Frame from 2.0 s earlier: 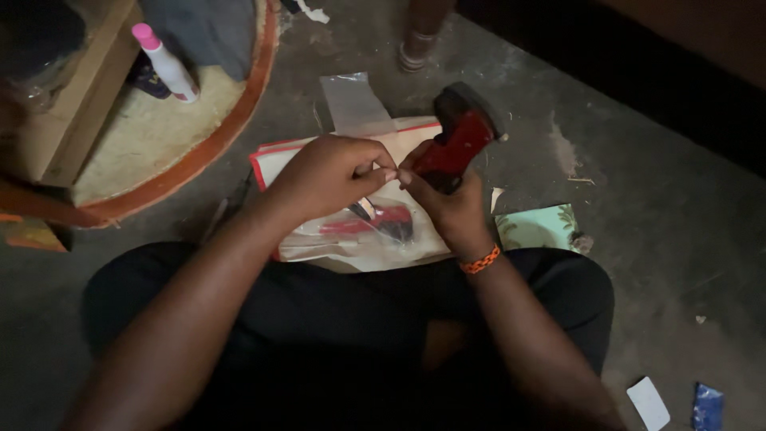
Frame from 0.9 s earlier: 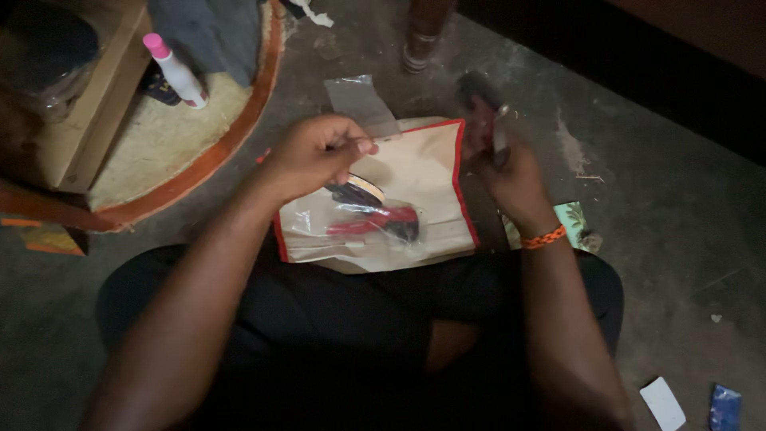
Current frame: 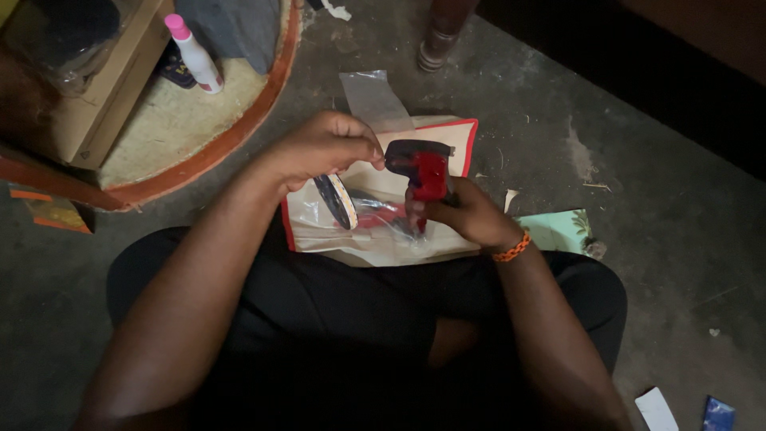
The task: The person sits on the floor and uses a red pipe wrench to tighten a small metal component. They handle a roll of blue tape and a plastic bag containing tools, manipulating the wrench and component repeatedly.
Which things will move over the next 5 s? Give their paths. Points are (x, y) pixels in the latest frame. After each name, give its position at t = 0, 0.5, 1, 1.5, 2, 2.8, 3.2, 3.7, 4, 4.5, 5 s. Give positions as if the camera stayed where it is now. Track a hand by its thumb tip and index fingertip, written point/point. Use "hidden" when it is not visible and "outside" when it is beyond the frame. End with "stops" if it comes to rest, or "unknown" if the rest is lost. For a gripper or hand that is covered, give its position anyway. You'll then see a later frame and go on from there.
red and black wire stripper: (429, 181) (431, 182) (435, 187) (427, 192) (423, 192) (426, 189) (429, 186) (442, 173) (425, 183) (420, 187) (416, 192)
black reel of LED strip with wire leads: (336, 199) (341, 206) (334, 208) (323, 207) (327, 208) (321, 208) (317, 211) (320, 206) (319, 208) (316, 211) (315, 212)
left hand: (374, 154)/(381, 159) (378, 154)/(382, 160) (379, 158)/(386, 169) (371, 166)/(377, 174) (372, 166)/(376, 178) (369, 164)/(376, 176) (369, 166)/(380, 176) (364, 153)/(373, 164) (368, 160)/(375, 172) (367, 166)/(371, 181) (365, 169)/(368, 184)
right hand: (416, 208)/(410, 200) (414, 209)/(409, 202) (410, 213)/(406, 210) (408, 218)/(399, 212) (405, 217)/(401, 214) (404, 218)/(397, 212) (410, 215)/(408, 221) (418, 206)/(407, 197) (411, 219)/(396, 209) (408, 221)/(397, 212) (401, 220)/(395, 220)

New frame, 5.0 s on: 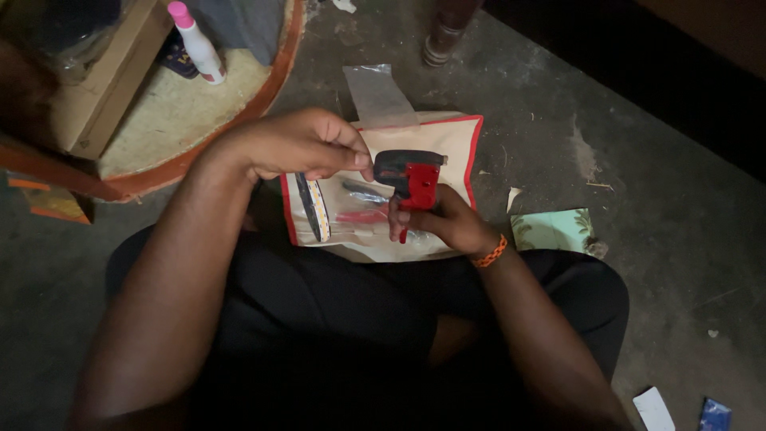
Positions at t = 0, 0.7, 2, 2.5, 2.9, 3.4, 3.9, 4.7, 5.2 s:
red and black wire stripper: (416, 188) (417, 188) (422, 190) (420, 187) (414, 191) (429, 200) (434, 196) (465, 163) (471, 147)
black reel of LED strip with wire leads: (312, 207) (316, 206) (318, 209) (314, 209) (309, 209) (318, 223) (303, 217) (321, 214) (382, 217)
left hand: (365, 164)/(368, 179) (364, 163)/(370, 180) (367, 164)/(375, 179) (365, 164)/(373, 179) (364, 171)/(367, 185) (369, 182)/(380, 202) (373, 177)/(384, 193) (379, 180)/(390, 192) (413, 183)/(408, 196)
right hand: (400, 216)/(394, 217) (402, 216)/(397, 220) (399, 217)/(393, 215) (406, 219)/(391, 211) (400, 218)/(390, 214) (402, 233)/(397, 235) (407, 222)/(404, 222) (421, 193)/(419, 174) (424, 177)/(431, 170)

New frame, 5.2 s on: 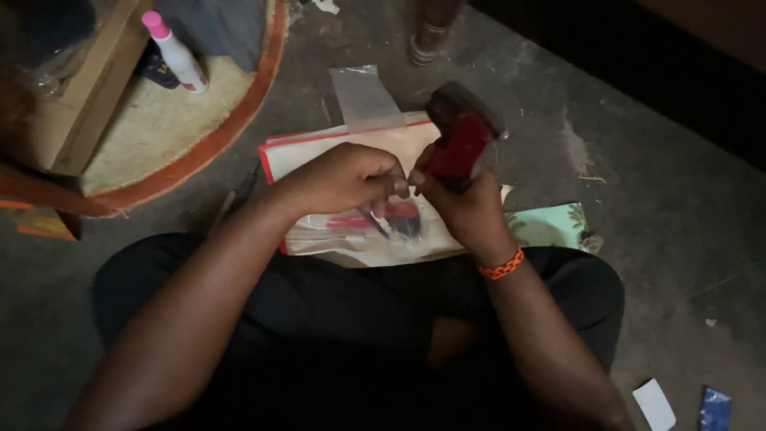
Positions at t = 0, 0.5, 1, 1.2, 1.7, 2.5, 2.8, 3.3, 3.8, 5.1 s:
red and black wire stripper: (458, 146) (460, 146) (484, 131) (436, 152) (424, 159) (421, 139) stops
black reel of LED strip with wire leads: (373, 219) (382, 208) (366, 196) (374, 174) (372, 162) (407, 196) (407, 174) (403, 193) (405, 193) (398, 187)
left hand: (403, 184)/(399, 197) (394, 183)/(398, 183) (381, 157)/(385, 156) (381, 137)/(386, 135) (375, 113)/(381, 110) (415, 145)/(417, 139) (404, 129)/(411, 129) (408, 133)/(414, 129) (409, 139)/(414, 133) (365, 98)/(385, 101)
right hand: (413, 178)/(420, 170) (424, 170)/(435, 152) (460, 151)/(471, 143) (429, 170)/(454, 155) (416, 182)/(445, 156) (410, 168)/(415, 155) (420, 159)/(426, 152) (412, 163)/(415, 153) stops

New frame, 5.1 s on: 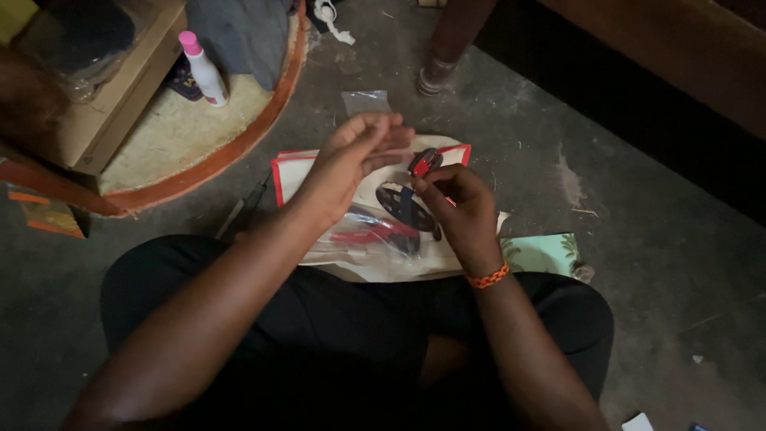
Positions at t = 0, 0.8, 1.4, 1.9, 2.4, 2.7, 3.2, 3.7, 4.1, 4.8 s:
black reel of LED strip with wire leads: (407, 207) (408, 218) (405, 208) (402, 214) (404, 218) (405, 217) (401, 219) (395, 255) (368, 254) (364, 233)
left hand: (381, 121)/(399, 125) (418, 167)/(421, 161) (416, 164)/(418, 160) (416, 168)/(417, 157) (416, 175)/(416, 164) (416, 175)/(415, 165) (411, 178)/(411, 173) (402, 225)/(401, 219) (389, 245)/(393, 239) (401, 216)/(402, 211)
right hand: (419, 185)/(424, 182) (415, 184)/(421, 178) (420, 180)/(422, 175) (421, 182)/(423, 176) (417, 185)/(422, 182) (416, 185)/(423, 184) (435, 188)/(438, 169) (438, 210)/(413, 211) (417, 236)/(401, 230) (418, 213)/(422, 204)

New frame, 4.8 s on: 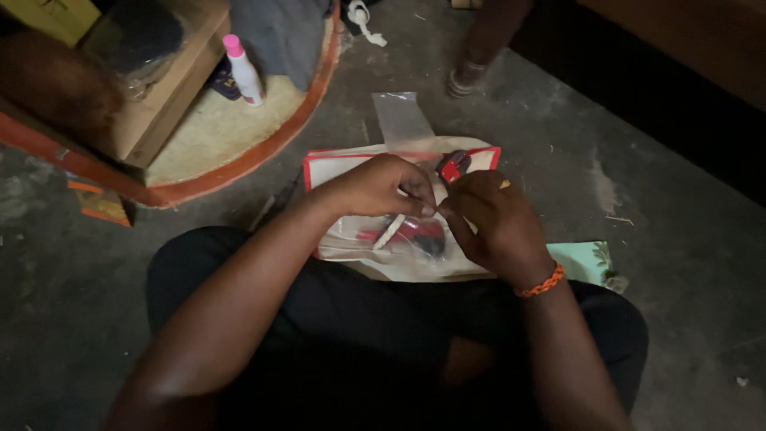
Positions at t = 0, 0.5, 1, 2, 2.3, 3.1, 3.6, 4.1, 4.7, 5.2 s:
black reel of LED strip with wire leads: (389, 231) (417, 227) (418, 219) (411, 216) (414, 220) (393, 205) (406, 220) stops
left hand: (426, 215)/(427, 210) (441, 199)/(443, 193) (440, 195)/(439, 189) (437, 192)/(437, 191) (440, 192)/(439, 188) (421, 177)/(419, 171) (434, 193)/(431, 185) (442, 195)/(437, 186) (432, 186)/(428, 180) (437, 194)/(433, 188)
right hand: (444, 212)/(448, 204) (462, 197)/(454, 200) (465, 199)/(454, 195) (463, 205)/(460, 191) (457, 190)/(466, 185) (464, 190)/(471, 185) (450, 196)/(460, 190) (456, 197)/(464, 191) (461, 189)/(475, 177) (450, 196)/(459, 193)

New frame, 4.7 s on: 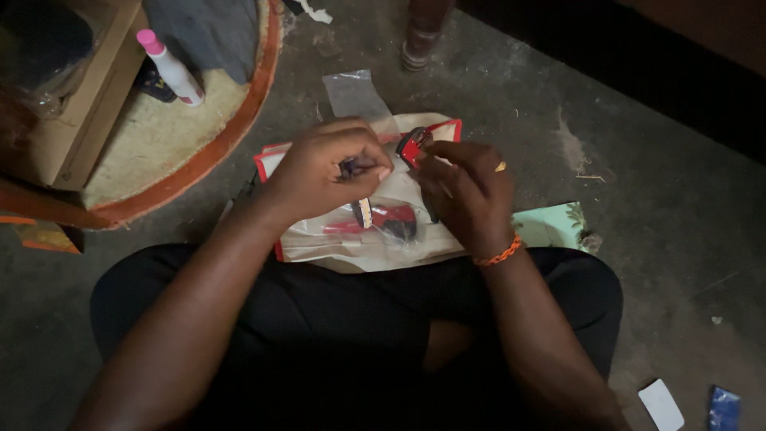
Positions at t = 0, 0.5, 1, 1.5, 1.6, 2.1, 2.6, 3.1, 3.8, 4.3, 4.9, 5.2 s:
black reel of LED strip with wire leads: (361, 211) (366, 215) (366, 212) (364, 205) (368, 207) (379, 207) (367, 203) stops
left hand: (384, 174)/(379, 168) (391, 181)/(386, 175) (392, 176)/(387, 171) (385, 171)/(382, 167) (386, 172)/(383, 169) (396, 177)/(395, 171) (385, 173)/(384, 168) (394, 174)/(391, 168) (387, 173)/(384, 168) (381, 168)/(378, 164) (387, 173)/(381, 171) (384, 174)/(379, 171)
right hand: (415, 173)/(426, 159) (405, 182)/(412, 178) (418, 172)/(412, 179) (406, 181)/(422, 164) (402, 184)/(415, 169) (419, 174)/(413, 181) (412, 180)/(421, 173) (422, 170)/(415, 171) (413, 176)/(418, 170) (430, 161)/(430, 148) (413, 177)/(415, 180) (417, 174)/(410, 184)

